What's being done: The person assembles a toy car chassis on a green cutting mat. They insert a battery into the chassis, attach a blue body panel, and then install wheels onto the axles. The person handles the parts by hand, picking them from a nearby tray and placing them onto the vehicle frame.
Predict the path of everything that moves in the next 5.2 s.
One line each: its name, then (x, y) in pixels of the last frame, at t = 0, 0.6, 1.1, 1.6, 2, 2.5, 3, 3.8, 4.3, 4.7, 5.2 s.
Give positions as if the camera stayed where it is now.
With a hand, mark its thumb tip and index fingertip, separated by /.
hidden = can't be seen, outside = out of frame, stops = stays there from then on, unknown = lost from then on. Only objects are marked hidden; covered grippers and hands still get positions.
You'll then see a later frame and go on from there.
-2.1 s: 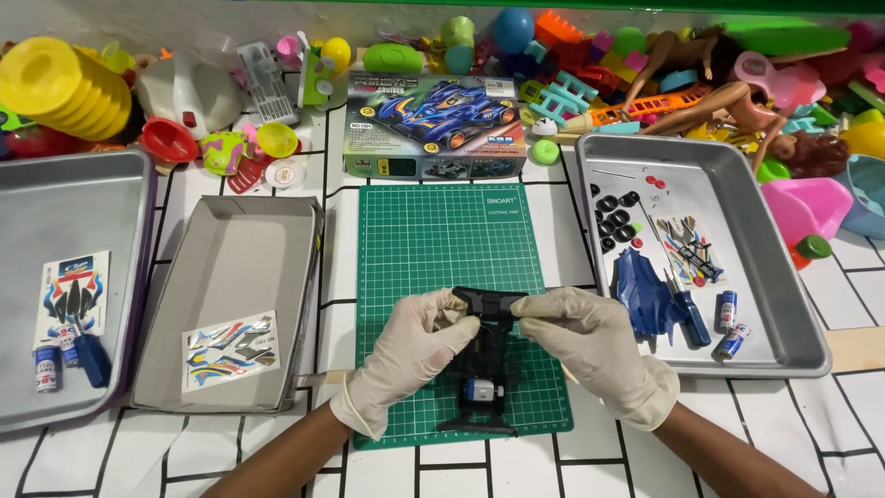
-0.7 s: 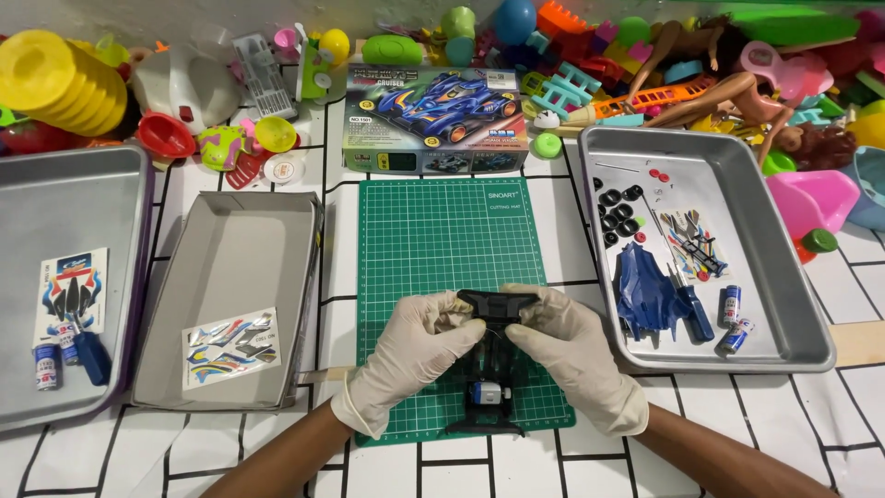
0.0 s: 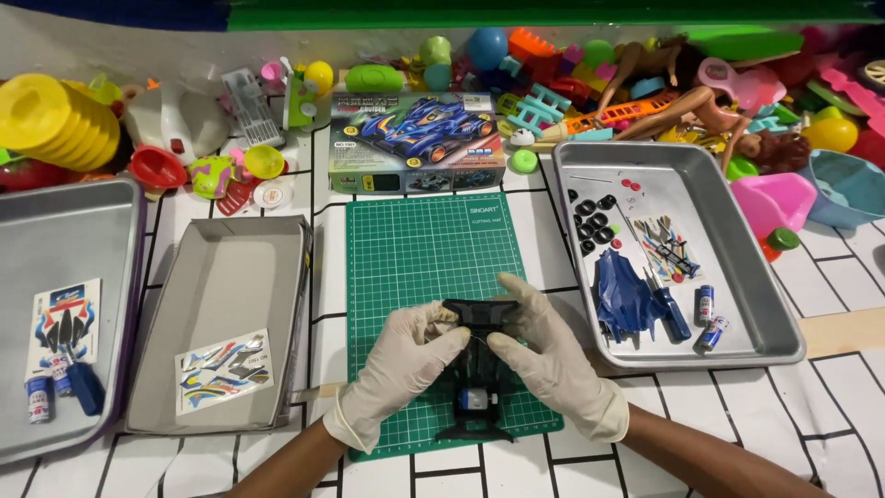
black toy car chassis: (478, 368) (467, 360) (464, 357) (467, 359) (467, 360) (469, 355) (470, 359) (472, 369) (472, 365) (476, 371) (480, 368)
small black plastic cover: (676, 259) (663, 254) (654, 250) (631, 248) (592, 257) (535, 288) (508, 299) (476, 327) (476, 325) (479, 332) (483, 330)
left hand: (470, 328)/(472, 332) (451, 307)/(439, 332) (453, 314)/(451, 326) (455, 316)/(450, 328) (456, 317)/(457, 326) (454, 320)/(457, 306) (458, 330)/(471, 309) (470, 340)/(482, 318) (464, 328)/(465, 319) (470, 334)/(468, 324) (477, 329)/(472, 325)
right hand: (495, 339)/(499, 280) (630, 238)/(631, 221) (664, 254)/(653, 250) (630, 259)/(622, 238) (593, 266)/(588, 230) (542, 287)/(530, 267) (515, 307)/(502, 279) (492, 336)/(488, 282) (500, 331)/(503, 291) (494, 339)/(496, 330) (495, 336)/(503, 326)

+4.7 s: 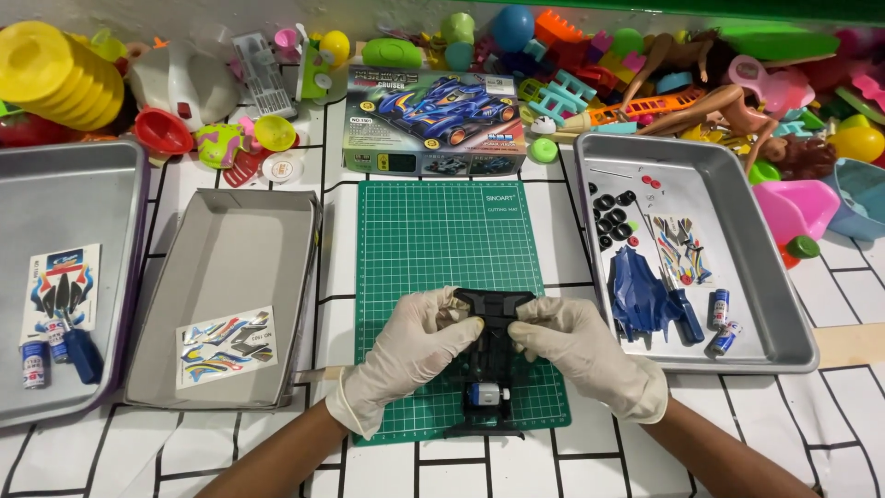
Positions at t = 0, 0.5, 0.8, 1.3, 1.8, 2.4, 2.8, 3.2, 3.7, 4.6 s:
black toy car chassis: (488, 362) (492, 360) (490, 361) (487, 366) (493, 368) (494, 364) (488, 373) (478, 332) (479, 331) (479, 323)
small black plastic cover: (495, 324) (499, 323) (497, 322) (494, 329) (500, 331) (504, 330) (498, 330) (478, 291) (478, 291) (476, 284)
left hand: (485, 326)/(482, 314) (493, 321)/(487, 316) (484, 322)/(479, 325) (480, 323)/(467, 346) (490, 326)/(472, 352) (490, 328)/(499, 332) (482, 324)/(455, 355) (469, 305)/(472, 294) (466, 308)/(457, 276) (463, 308)/(450, 267)
right hand: (507, 331)/(510, 323) (508, 328)/(516, 319) (509, 329)/(511, 320) (510, 335)/(558, 358) (516, 333)/(540, 343) (520, 330)/(535, 338) (515, 338)/(525, 342) (568, 276)/(562, 242) (685, 246)/(685, 238) (667, 277)/(665, 272)

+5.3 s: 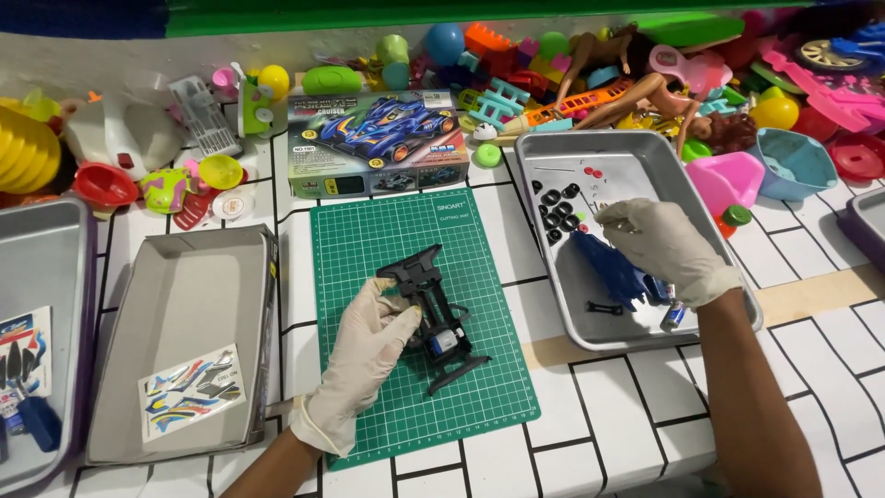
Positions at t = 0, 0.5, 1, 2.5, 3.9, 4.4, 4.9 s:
right hand: (606, 230)/(596, 221) (578, 188)/(568, 172) (564, 187)/(553, 178) (561, 195)/(543, 186) (559, 193)/(558, 199) (570, 186)/(522, 148) (550, 176)/(539, 164)

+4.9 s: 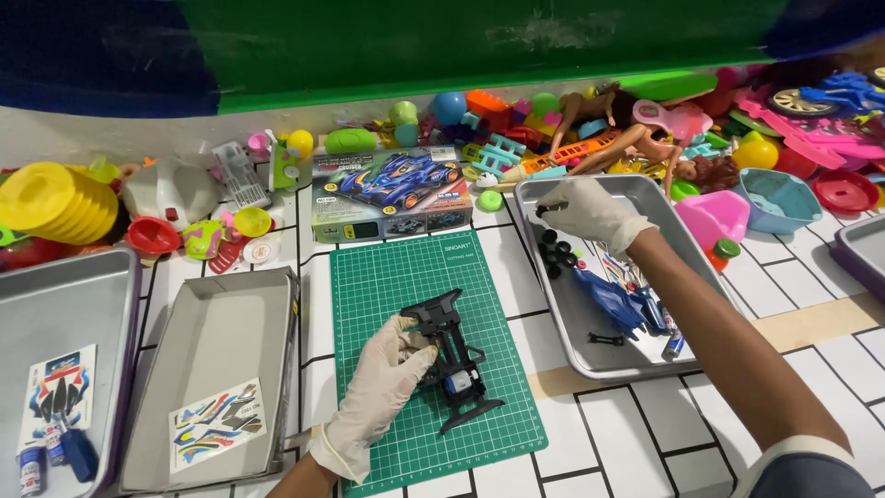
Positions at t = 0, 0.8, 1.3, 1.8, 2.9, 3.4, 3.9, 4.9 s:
right hand: (548, 217)/(538, 207) (571, 245)/(561, 236) (571, 246)/(560, 240) (566, 244)/(559, 240) (581, 239)/(575, 234) (565, 233)/(558, 236) (555, 237)/(541, 227) (593, 248)/(567, 242)

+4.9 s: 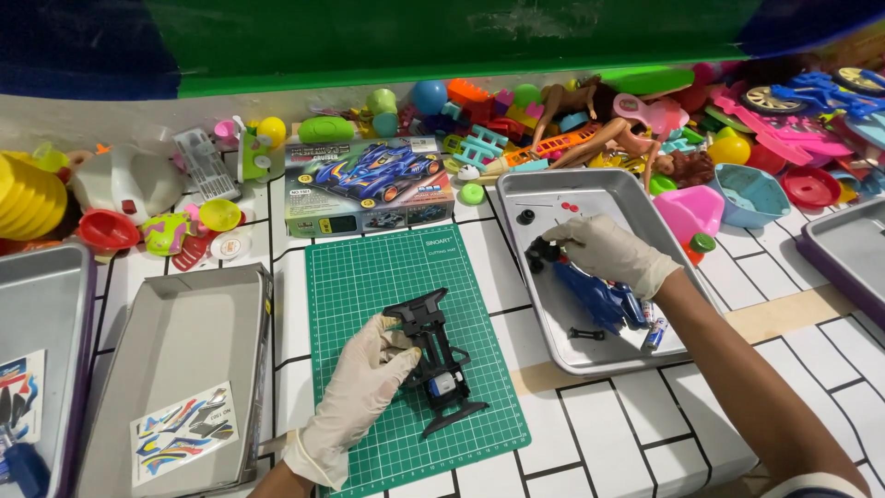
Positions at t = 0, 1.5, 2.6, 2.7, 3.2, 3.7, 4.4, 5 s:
right hand: (574, 244)/(548, 238) (557, 255)/(552, 247) (556, 251)/(545, 241) (552, 251)/(546, 245) (555, 251)/(551, 248) (562, 246)/(528, 220) (549, 272)/(528, 256) (541, 252)/(526, 247)

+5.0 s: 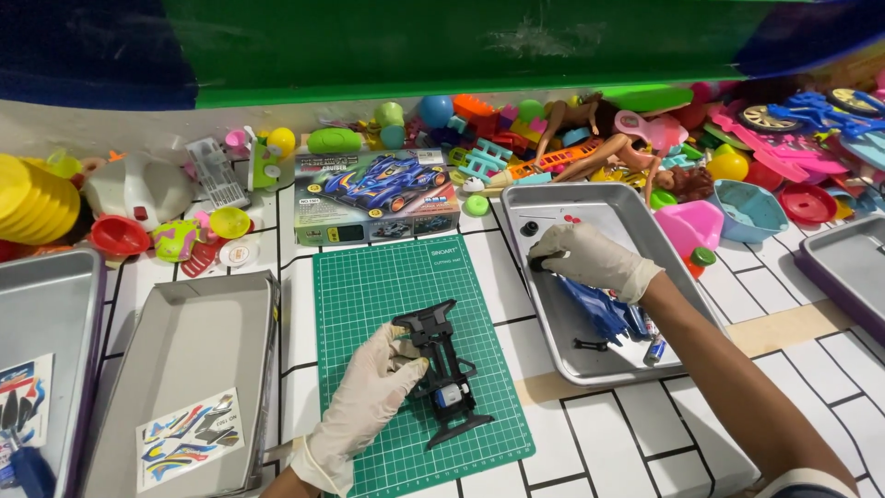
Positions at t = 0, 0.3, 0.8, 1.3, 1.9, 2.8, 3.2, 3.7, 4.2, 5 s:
black toy car chassis: (442, 371) (443, 371) (442, 370) (443, 370) (441, 369) (442, 369) (442, 371) (442, 376) (436, 378) (438, 389)
thin metal axle: (539, 217) (539, 217) (539, 217) (539, 217) (539, 217) (539, 217) hidden hidden hidden (520, 322)
left hand: (426, 360)/(427, 338) (426, 358)/(428, 337) (426, 360)/(426, 338) (427, 360)/(426, 337) (424, 366)/(423, 339) (427, 363)/(427, 334) (427, 362)/(428, 339) (426, 364)/(409, 332) (414, 359)/(393, 355) (431, 351)/(435, 335)
right hand: (545, 263)/(531, 258) (542, 264)/(530, 259) (543, 265)/(530, 260) (539, 265)/(529, 260) (551, 262)/(535, 263) (551, 256)/(540, 246) (541, 259)/(525, 195) (558, 219)/(544, 218) (559, 211)/(563, 223) (482, 319)/(479, 268)

